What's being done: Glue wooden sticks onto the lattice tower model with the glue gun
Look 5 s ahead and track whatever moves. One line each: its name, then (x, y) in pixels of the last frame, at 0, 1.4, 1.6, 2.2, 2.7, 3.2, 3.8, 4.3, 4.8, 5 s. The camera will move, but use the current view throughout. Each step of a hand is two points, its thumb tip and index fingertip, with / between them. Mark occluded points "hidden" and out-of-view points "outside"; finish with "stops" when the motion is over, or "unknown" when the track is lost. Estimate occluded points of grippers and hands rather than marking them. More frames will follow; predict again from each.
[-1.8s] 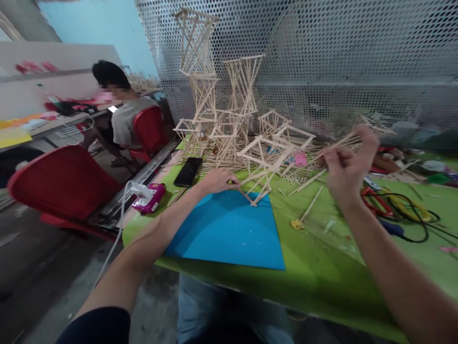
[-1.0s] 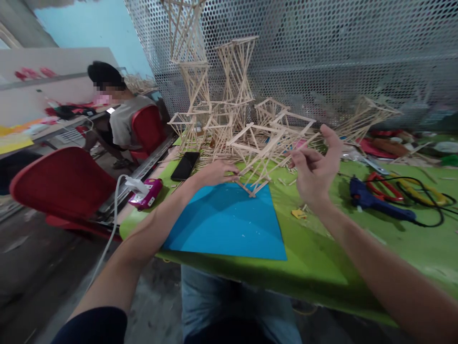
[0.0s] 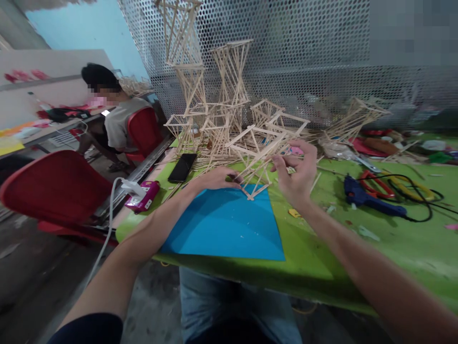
small wooden lattice tower model: (257, 160) (254, 158) (251, 158) (251, 158) (256, 156) (260, 136) (267, 119) (233, 139) (232, 145) (233, 146)
thin wooden stick: (266, 164) (256, 159) (254, 158) (254, 160) (258, 157) hidden hidden hidden hidden hidden
left hand: (241, 188)/(241, 184) (240, 187)/(241, 186) (239, 187)/(240, 186) (237, 185)/(238, 184) (228, 181)/(230, 180) (217, 140)/(217, 146) (238, 167)/(238, 170) (258, 174)/(255, 166) (255, 171)/(251, 175) (254, 170)/(252, 174)
right hand: (275, 158)/(285, 145) (272, 138)/(268, 134) (271, 136)/(266, 135) (272, 141)/(267, 143) (283, 132)/(282, 133) (297, 129)/(299, 127) (299, 142)/(302, 152) (268, 162)/(265, 170) (254, 170)/(252, 175) (253, 171)/(253, 176)

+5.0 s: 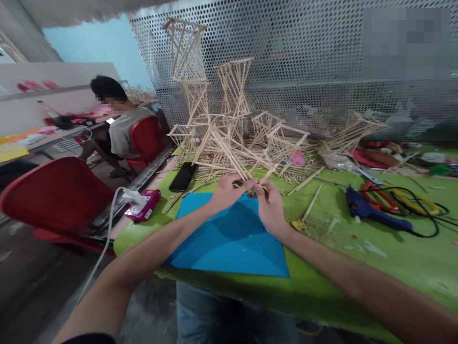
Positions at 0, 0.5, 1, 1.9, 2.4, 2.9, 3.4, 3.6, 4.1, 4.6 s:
small wooden lattice tower model: (235, 157) (236, 155) (240, 157) (258, 168) stops
left hand: (255, 181)/(253, 185) (252, 184)/(250, 184) (245, 186)/(243, 186) (245, 197)/(243, 200) (245, 198)/(243, 198) (243, 202)/(240, 200) (244, 203)/(241, 199) (245, 204)/(243, 200) (245, 203)/(244, 200) (245, 201)/(241, 199)
right hand: (255, 183)/(254, 187) (251, 187)/(253, 191) (253, 195)/(252, 190) (291, 172)/(292, 174) (277, 161)/(277, 169) (268, 160)/(271, 164) (266, 160)/(272, 164) (265, 160)/(270, 164) (268, 158)/(271, 162) (271, 161)/(270, 163)

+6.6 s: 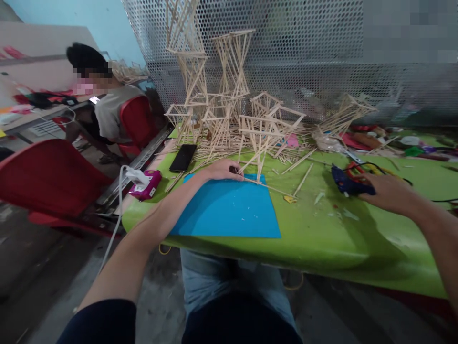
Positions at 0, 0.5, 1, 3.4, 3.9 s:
blue hot glue gun: (351, 183) (312, 177) (271, 170) (336, 175) (334, 170)
left hand: (243, 180)/(242, 178) (239, 180)/(240, 176) (236, 177)/(239, 174) stops

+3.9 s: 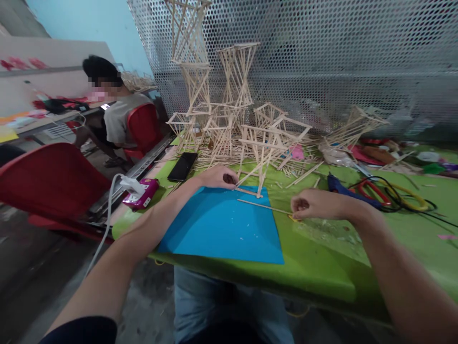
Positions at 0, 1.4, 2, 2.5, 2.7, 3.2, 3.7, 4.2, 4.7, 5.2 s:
thin wooden stick: (266, 206) (290, 179) (278, 179) (275, 177) (276, 175) (271, 170) (269, 166) (266, 165) stops
left hand: (235, 188)/(238, 186) (237, 187)/(238, 185) (236, 186)/(238, 186) (237, 188)/(239, 185) (239, 189)/(242, 182) (243, 192)/(242, 188) (242, 192)/(242, 189) (241, 191)/(242, 188) stops
right hand: (295, 215)/(299, 217) (314, 167)/(314, 169) (277, 174)/(277, 175) (271, 173)/(273, 173) (271, 172)/(273, 173) (273, 167)/(271, 170) (288, 151)/(291, 151) (289, 148)/(283, 145) (290, 149)/(284, 152) (291, 148)/(283, 150)

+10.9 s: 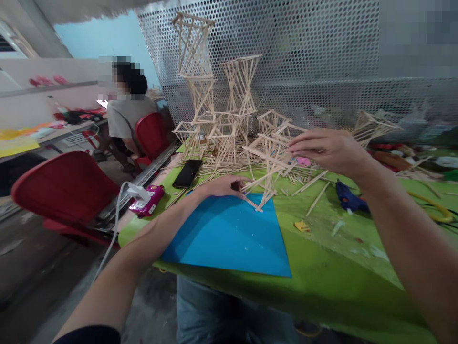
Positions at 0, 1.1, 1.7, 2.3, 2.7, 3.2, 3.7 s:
thin wooden stick: (269, 174) (269, 174) (272, 173) (274, 172) (273, 174) (273, 174) (276, 219)
left hand: (244, 198)/(252, 181) (247, 201)/(252, 174) (248, 195)/(242, 190) (245, 194)/(248, 194) (240, 176)/(239, 177) (243, 179)/(244, 180) (255, 206)/(253, 189)
right hand: (294, 155)/(285, 156) (294, 155)/(284, 156) (298, 151)/(289, 153) (298, 151)/(292, 152) (303, 155)/(297, 137) (308, 179)/(308, 177) (263, 200)/(256, 196)

